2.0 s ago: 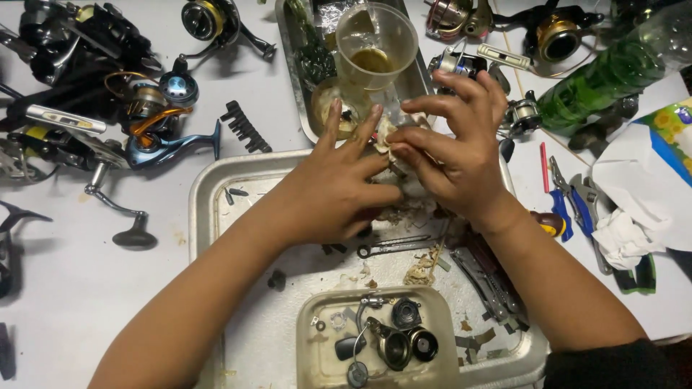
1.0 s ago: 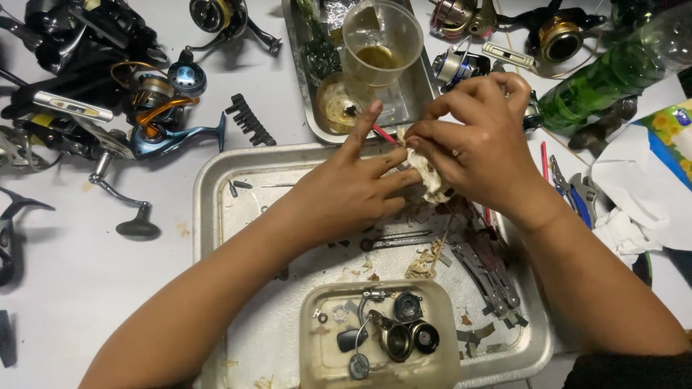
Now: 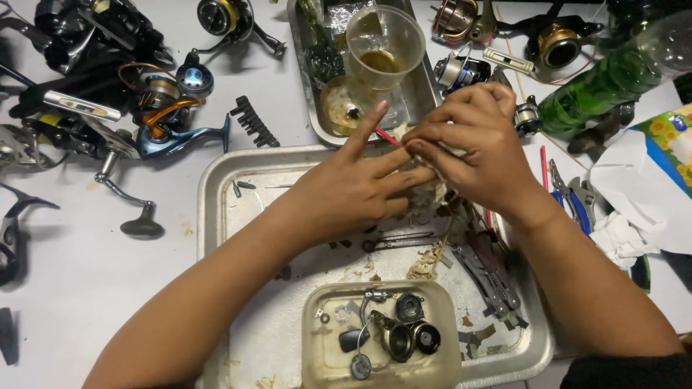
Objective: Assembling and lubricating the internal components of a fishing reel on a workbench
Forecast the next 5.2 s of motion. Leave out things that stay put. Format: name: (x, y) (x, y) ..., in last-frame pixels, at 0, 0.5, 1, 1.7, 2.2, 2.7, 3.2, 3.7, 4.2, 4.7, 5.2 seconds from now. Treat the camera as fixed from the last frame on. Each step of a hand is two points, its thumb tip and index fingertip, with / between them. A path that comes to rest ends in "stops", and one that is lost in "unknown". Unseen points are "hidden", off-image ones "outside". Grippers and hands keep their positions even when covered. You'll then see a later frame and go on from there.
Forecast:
crumpled stained tissue: (430, 184) (394, 145) (462, 163) (451, 176) (443, 185) stops
small metal ring bearing: hidden hidden hidden (280, 213) (283, 222) (325, 216) (306, 225) (299, 224) stops
left hand: (372, 202)/(402, 204) (377, 209)/(407, 207) (376, 156)/(377, 146) (268, 218)/(269, 225) (267, 226)/(271, 232) (231, 204)/(233, 193) (242, 207)/(242, 199) (242, 206)/(240, 197) (333, 229)/(339, 198) (351, 236)/(353, 196) (341, 229)/(356, 190)
right hand: (407, 148)/(407, 136) (380, 139)/(388, 126) (462, 129)/(466, 125) (376, 194)/(384, 191) (270, 223)/(267, 221) (314, 232)/(310, 218) (299, 239)/(297, 225) (342, 196)/(340, 184) (369, 243)/(363, 199) (366, 243)/(366, 200) (353, 241)/(360, 192)

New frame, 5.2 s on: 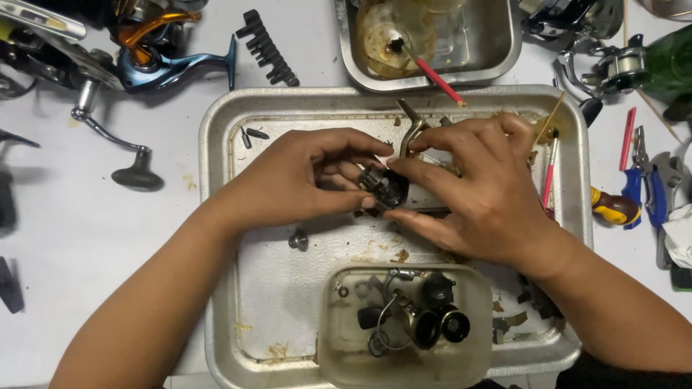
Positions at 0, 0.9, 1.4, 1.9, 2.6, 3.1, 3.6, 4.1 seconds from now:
open reel body with mounting foot: (385, 185) (383, 170) (385, 171) (376, 141) outside outside outside outside
red-handled small brush: (431, 73) (431, 73) (431, 73) (431, 73) (431, 73) outside outside outside
left hand: (369, 204)/(392, 154) (362, 203)/(382, 147) (361, 205)/(372, 142) (356, 172)/(366, 115) outside outside outside outside
right hand: (382, 218)/(397, 159) (391, 199)/(409, 159) (396, 198)/(409, 159) (452, 173)/(480, 130) (490, 96)/(439, 47) (485, 15)/(467, 6) outside outside

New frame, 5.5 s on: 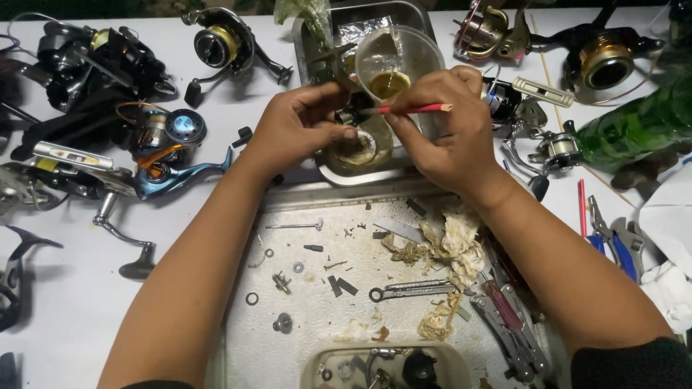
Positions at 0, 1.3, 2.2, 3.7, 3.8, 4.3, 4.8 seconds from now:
red-handled small brush: (402, 109) (404, 105) (413, 78) (401, 109) (395, 116) (404, 103) (410, 99)
left hand: (352, 139)/(350, 91) (353, 136)/(346, 82) (350, 144)/(347, 89) (346, 133)/(331, 87) (346, 135)/(329, 86) (351, 134)/(346, 82) (350, 137)/(346, 80)
right hand: (389, 117)/(395, 110) (391, 111)/(394, 108) (406, 84)/(410, 80) (391, 109)/(394, 105) (385, 117)/(387, 112) (397, 106)/(394, 103) (406, 100)/(401, 98)

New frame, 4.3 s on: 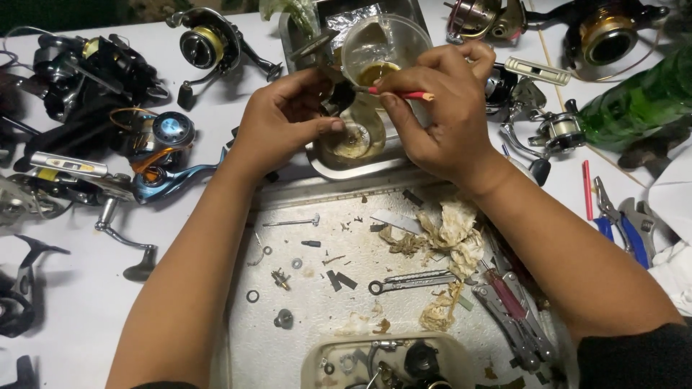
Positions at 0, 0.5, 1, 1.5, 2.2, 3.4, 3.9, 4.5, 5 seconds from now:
red-handled small brush: (389, 92) (396, 86) (392, 93) (416, 78) (396, 89) (389, 104) (387, 108) (390, 101) (392, 105)
left hand: (342, 127)/(334, 75) (341, 130)/(334, 72) (342, 130)/(336, 79) (335, 125)/(316, 74) (338, 128)/(321, 76) (338, 128)/(330, 78) (340, 131)/(324, 80) (345, 127)/(343, 82) (341, 129)/(344, 85)
right hand: (384, 95)/(381, 92) (392, 88)/(388, 86) (389, 96)/(384, 97) (420, 74)/(412, 78) (390, 91)/(389, 92) (385, 110)/(380, 107) (378, 114)/(377, 112) (382, 103)/(379, 103) (386, 105)/(388, 108)

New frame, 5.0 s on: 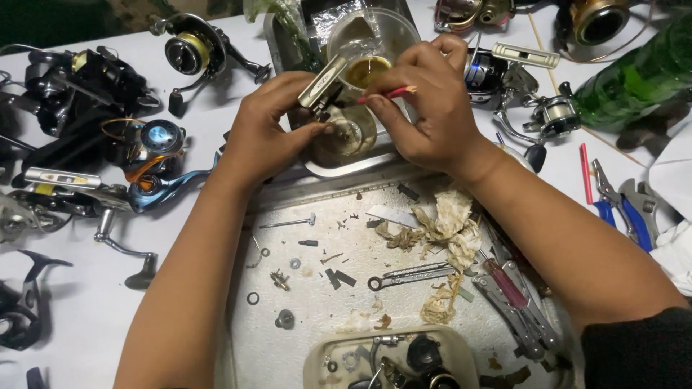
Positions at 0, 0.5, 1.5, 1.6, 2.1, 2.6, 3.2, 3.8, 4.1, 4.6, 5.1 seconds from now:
red-handled small brush: (376, 97) (403, 51) (407, 47) (409, 57) (375, 92) (365, 104) (378, 92) (379, 95) (382, 90) (376, 95) (368, 102)
left hand: (329, 126)/(329, 81) (326, 132)/(322, 81) (319, 119)/(307, 68) (320, 117)/(309, 67) (328, 121)/(316, 72) (332, 124)/(318, 76) (329, 125)/(321, 75) (322, 121)/(320, 77) (326, 124)/(322, 80) (332, 127)/(326, 86) (329, 129)/(321, 78)
right hand: (370, 98)/(373, 101) (401, 52)/(397, 44) (414, 44)/(405, 38) (415, 54)/(410, 46) (371, 98)/(373, 87) (355, 109)/(361, 104) (368, 94)/(373, 93) (373, 101)/(373, 99) (374, 96)/(375, 91) (369, 104)/(369, 98) (362, 109)/(361, 107)

